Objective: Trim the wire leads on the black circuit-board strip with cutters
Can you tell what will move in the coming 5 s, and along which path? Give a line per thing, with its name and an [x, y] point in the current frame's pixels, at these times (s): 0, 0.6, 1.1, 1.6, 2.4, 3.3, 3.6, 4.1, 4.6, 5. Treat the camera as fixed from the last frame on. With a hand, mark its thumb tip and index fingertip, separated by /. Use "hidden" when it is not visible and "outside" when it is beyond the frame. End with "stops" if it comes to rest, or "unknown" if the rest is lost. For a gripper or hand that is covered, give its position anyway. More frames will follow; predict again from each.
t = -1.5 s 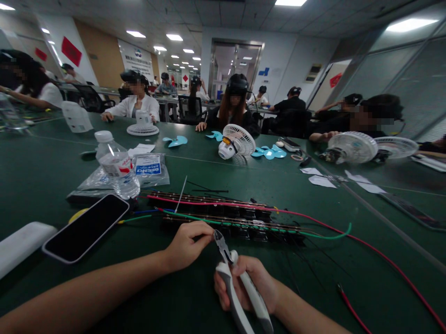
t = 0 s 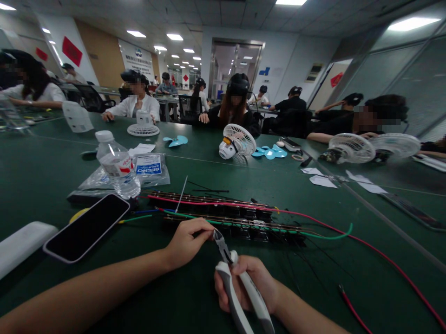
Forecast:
right hand: [235, 266]/[219, 282] [236, 273]/[216, 281] [237, 272]/[217, 282] [234, 268]/[220, 281] [235, 276]/[219, 276] [234, 272]/[206, 279] [235, 269]/[207, 281] [235, 271]/[212, 282] [235, 273]/[217, 285] [236, 273]/[220, 282]

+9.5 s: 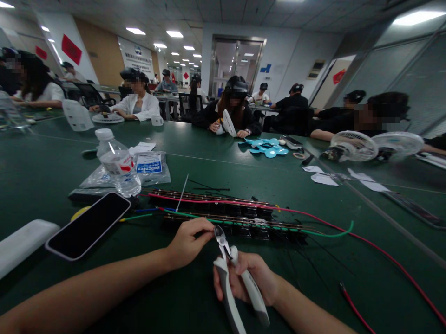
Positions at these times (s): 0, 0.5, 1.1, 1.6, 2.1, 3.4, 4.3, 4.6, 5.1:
right hand: [238, 268]/[219, 271] [238, 267]/[219, 279] [238, 268]/[223, 279] [236, 268]/[227, 279] [238, 267]/[223, 275] [239, 268]/[224, 281] stops

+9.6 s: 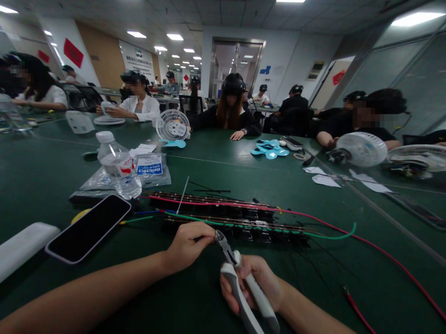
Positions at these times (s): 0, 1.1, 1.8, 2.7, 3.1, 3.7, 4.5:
right hand: [241, 272]/[228, 288] [240, 272]/[218, 290] [241, 271]/[224, 290] [238, 273]/[229, 289] [238, 276]/[236, 287] [241, 271]/[217, 290] [240, 270]/[217, 289]

